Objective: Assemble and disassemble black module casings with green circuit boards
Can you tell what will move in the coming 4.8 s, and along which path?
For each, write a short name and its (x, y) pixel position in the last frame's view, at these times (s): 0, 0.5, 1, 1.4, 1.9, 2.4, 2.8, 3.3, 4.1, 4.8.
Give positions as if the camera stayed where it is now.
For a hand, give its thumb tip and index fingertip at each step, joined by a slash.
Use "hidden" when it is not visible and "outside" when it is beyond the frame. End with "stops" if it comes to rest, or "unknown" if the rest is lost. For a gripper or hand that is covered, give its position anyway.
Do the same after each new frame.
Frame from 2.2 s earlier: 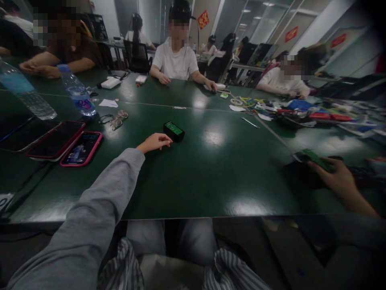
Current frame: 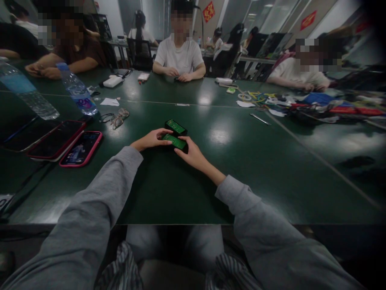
left hand: (171, 142)/(173, 132) (170, 132)/(171, 132) (170, 134)/(169, 130) (171, 138)/(169, 130) (170, 137)/(169, 130) (170, 135)/(170, 130) (171, 136)/(170, 130) (170, 133)/(170, 130) (170, 131)/(170, 132) (169, 129)/(169, 128)
right hand: (175, 150)/(177, 138) (173, 153)/(174, 138) (178, 147)/(182, 136) (179, 147)/(180, 134) (180, 142)/(182, 135) (180, 144)/(181, 137) (176, 149)/(179, 136) (182, 151)/(175, 137) (173, 156)/(168, 140) (173, 151)/(176, 136)

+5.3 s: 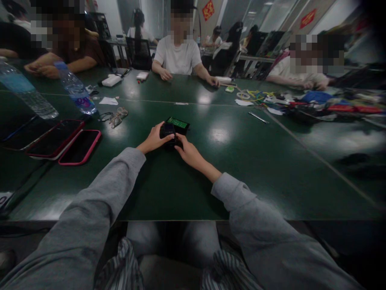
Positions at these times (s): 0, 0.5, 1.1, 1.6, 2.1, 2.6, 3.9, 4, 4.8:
black module casing: (169, 133) (170, 133) (172, 131) (168, 124) (153, 127) stops
black module casing: (180, 127) (180, 127) (180, 127) (180, 127) (180, 127) (180, 127) (177, 127) (177, 127) (190, 134)
green circuit board: (179, 122) (179, 122) (179, 122) (179, 122) (179, 122) (179, 122) (177, 122) (177, 122) (192, 130)
left hand: (173, 136)/(165, 122) (173, 135)/(164, 121) (172, 129)/(169, 116) (176, 136)/(163, 109) (158, 131)/(152, 120) (156, 130)/(153, 124) (154, 124)/(155, 122) stops
right hand: (176, 147)/(174, 134) (173, 149)/(173, 136) (174, 144)/(175, 132) (177, 141)/(174, 130) (176, 142)/(172, 134) (175, 144)/(170, 138) (184, 136)/(183, 126) (185, 135)/(184, 127) (187, 137)/(196, 126)

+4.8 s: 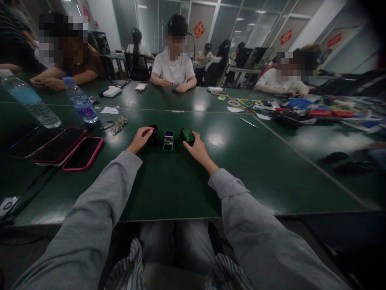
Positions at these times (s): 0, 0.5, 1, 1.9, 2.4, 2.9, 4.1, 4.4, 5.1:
black module casing: (187, 138) (186, 136) (186, 135) (180, 135) (199, 128) (194, 134) stops
right hand: (184, 142)/(192, 131) (185, 142)/(187, 131) (187, 143)/(188, 129) (184, 143)/(183, 130) (198, 136)/(201, 125) (192, 136)/(193, 128) (182, 143)/(182, 139) stops

